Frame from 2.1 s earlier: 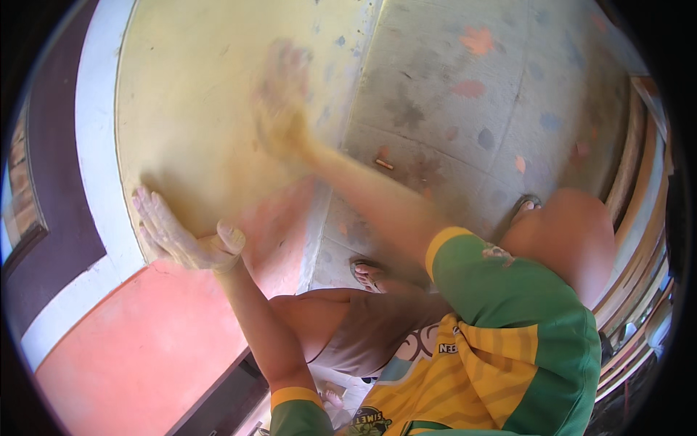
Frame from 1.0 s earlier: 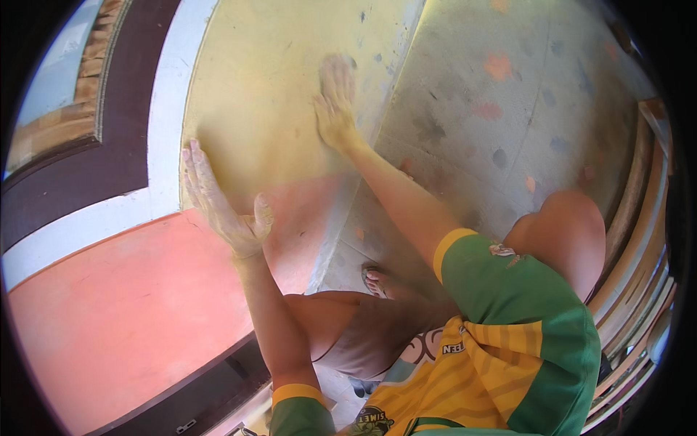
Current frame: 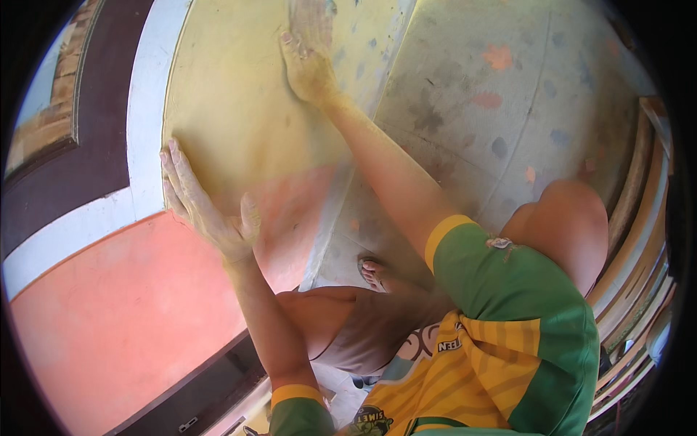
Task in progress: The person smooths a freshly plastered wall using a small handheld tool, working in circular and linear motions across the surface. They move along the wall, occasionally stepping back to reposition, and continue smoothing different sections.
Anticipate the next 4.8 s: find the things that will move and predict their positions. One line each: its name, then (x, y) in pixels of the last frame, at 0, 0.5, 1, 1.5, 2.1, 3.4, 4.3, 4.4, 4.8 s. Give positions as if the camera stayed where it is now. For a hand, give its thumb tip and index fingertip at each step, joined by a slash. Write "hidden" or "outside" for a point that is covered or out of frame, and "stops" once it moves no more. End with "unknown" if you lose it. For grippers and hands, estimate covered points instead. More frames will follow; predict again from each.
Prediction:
reddish-brown sandpaper piece: (309, 22) (331, 45) (333, 62) (308, 37) (355, 54) (303, 152) (369, 45) (374, 73) (326, 135)
left hand: (249, 187)/(180, 148) (242, 204)/(173, 166) (249, 198)/(178, 156) (244, 159)/(188, 136) (240, 140)/(187, 124) (228, 170)/(179, 149) (246, 162)/(189, 140) (251, 146)/(192, 123) (253, 156)/(191, 136)
right hand: (288, 36)/(305, 5) (316, 51)/(338, 26) (314, 68)/(339, 43) (278, 62)/(302, 23) (341, 60)/(361, 41) (283, 146)/(314, 114) (352, 44)/(369, 33) (367, 60)/(385, 52) (306, 139)/(337, 115)

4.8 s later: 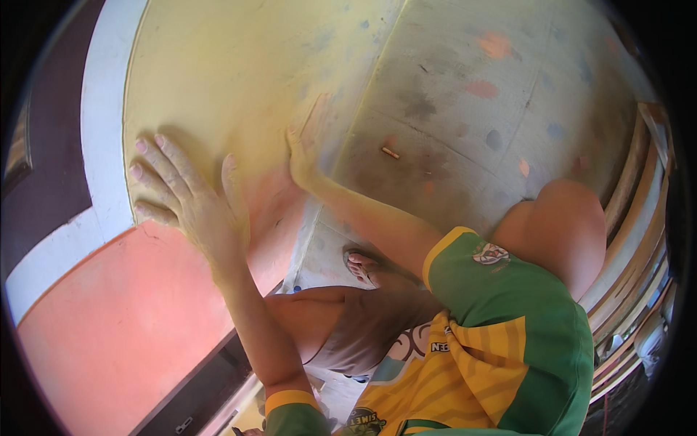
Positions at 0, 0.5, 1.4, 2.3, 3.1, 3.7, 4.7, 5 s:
reddish-brown sandpaper piece: (314, 122) (300, 114) (318, 162) (353, 142) (319, 153) (279, 154) (276, 151) (301, 34)
left hand: (234, 151)/(162, 132) (240, 160)/(169, 136) (239, 147)/(167, 133) (241, 146)/(170, 122) (241, 153)/(167, 125) (227, 176)/(157, 149) (202, 200)/(139, 153) (201, 210)/(132, 166)
right hand: (292, 126)/(325, 101) (281, 124)/(308, 92) (310, 152)/(333, 138) (347, 157)/(364, 137) (311, 144)/(329, 128) (269, 148)/(296, 113) (259, 159)/(279, 114) (265, 55)/(303, 10)

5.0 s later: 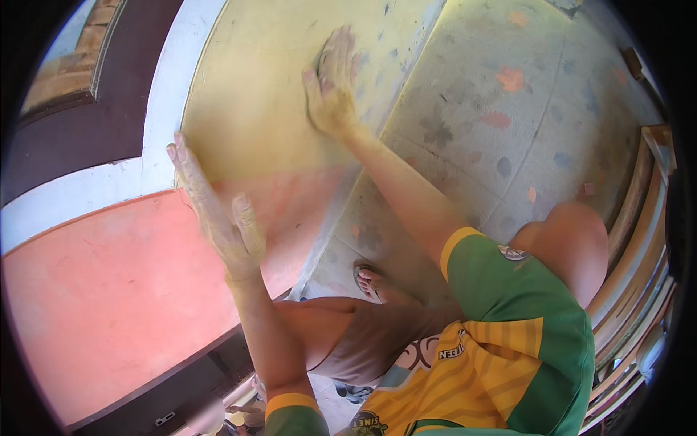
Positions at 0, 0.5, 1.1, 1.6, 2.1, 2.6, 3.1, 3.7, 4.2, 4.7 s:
reddish-brown sandpaper piece: (332, 59) (252, 161) (257, 180) (351, 33) (274, 88) (246, 177) (260, 166) (227, 158) (234, 167) (248, 145)
left hand: (240, 189)/(183, 142) (239, 202)/(189, 158) (249, 197)/(194, 150) (224, 221)/(173, 179) (224, 217)/(169, 171) (223, 207)/(170, 157) (227, 202)/(166, 145) (206, 233)/(148, 180) (210, 228)/(156, 172) (219, 215)/(170, 157)
right hand: (301, 74)/(336, 37) (244, 170)/(242, 131) (248, 208)/(238, 175) (318, 35)/(351, 12) (251, 112)/(273, 58) (247, 185)/(241, 145) (237, 206)/(230, 161) (207, 196)/(190, 153) (211, 198)/(201, 160) (235, 179)/(224, 146)

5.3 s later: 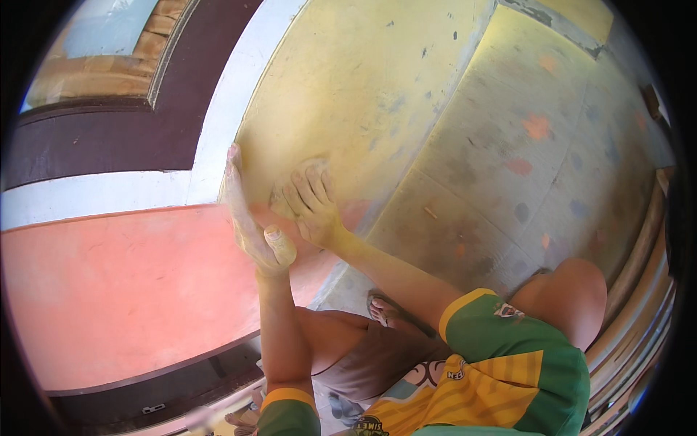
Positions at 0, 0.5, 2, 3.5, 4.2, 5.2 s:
reddish-brown sandpaper piece: (302, 183) (293, 135) (367, 28) (318, 120) (292, 156) (306, 151)
left hand: (266, 230)/(224, 168) (270, 228)/(229, 163) (240, 269)/(191, 207) (286, 202)/(243, 165) (268, 192)/(266, 181) (291, 179)/(296, 167)
right hand: (291, 201)/(283, 175) (296, 153)/(287, 120) (325, 54)/(332, 24) (336, 117)/(326, 99) (286, 136)/(282, 116) (296, 208)/(295, 197)

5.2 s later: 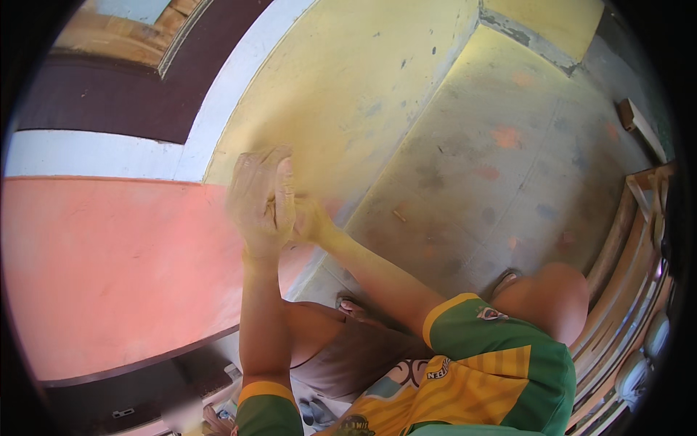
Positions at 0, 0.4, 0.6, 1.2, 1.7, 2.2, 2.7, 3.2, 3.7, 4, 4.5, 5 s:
reddish-brown sandpaper piece: (293, 145) (297, 144) (310, 163) (325, 144) (322, 156) (391, 137) (365, 191) (325, 197) (316, 196) (365, 187) (328, 197) (336, 193)
left hand: (281, 164)/(286, 154) (299, 152)/(296, 128) (301, 163)/(294, 135) (307, 155)/(297, 151) (305, 155)/(296, 170) (302, 157)/(291, 174) (291, 173)/(279, 187) (288, 172)/(281, 184) (280, 176)/(274, 188) (283, 170)/(277, 182) (277, 170)/(274, 179) (276, 172)/(273, 180)
right hand: (277, 200)/(277, 190) (292, 143)/(295, 130) (290, 153)/(286, 159) (394, 101)/(347, 94) (332, 140)/(313, 132) (394, 133)/(393, 135) (358, 195)/(365, 186) (318, 212)/(326, 188) (308, 210)/(322, 184) (351, 192)/(362, 175) (323, 204)/(333, 182) (332, 202)/(341, 183)

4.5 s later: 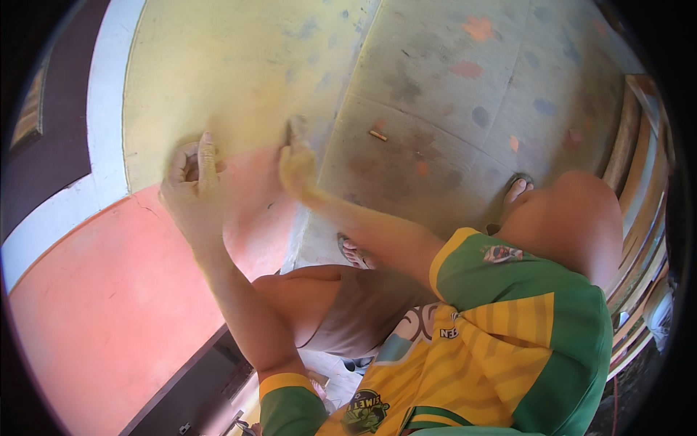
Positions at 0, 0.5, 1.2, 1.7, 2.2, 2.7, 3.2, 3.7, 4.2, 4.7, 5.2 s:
reddish-brown sandpaper piece: (296, 133) (304, 127) (336, 99) (330, 114) (314, 105) (337, 96) (316, 115) (312, 123) (329, 126) (274, 146) (321, 126)
left hand: (210, 129)/(214, 139) (209, 132)/(214, 141) (218, 136)/(219, 148) (222, 132)/(222, 145) (218, 133)/(222, 142) (226, 125)/(227, 135) (221, 133)/(221, 144) (217, 144)/(217, 153) (216, 137)/(217, 137) (221, 135)/(188, 107) (216, 130)/(163, 113)
right hand: (293, 143)/(297, 116) (302, 137)/(308, 114) (337, 108)/(333, 98) (319, 123)/(333, 98) (313, 116)/(320, 88) (324, 111)/(331, 87) (312, 124)/(322, 101) (308, 133)/(313, 109) (312, 133)/(317, 111) (280, 157)/(278, 131) (305, 131)/(315, 111)

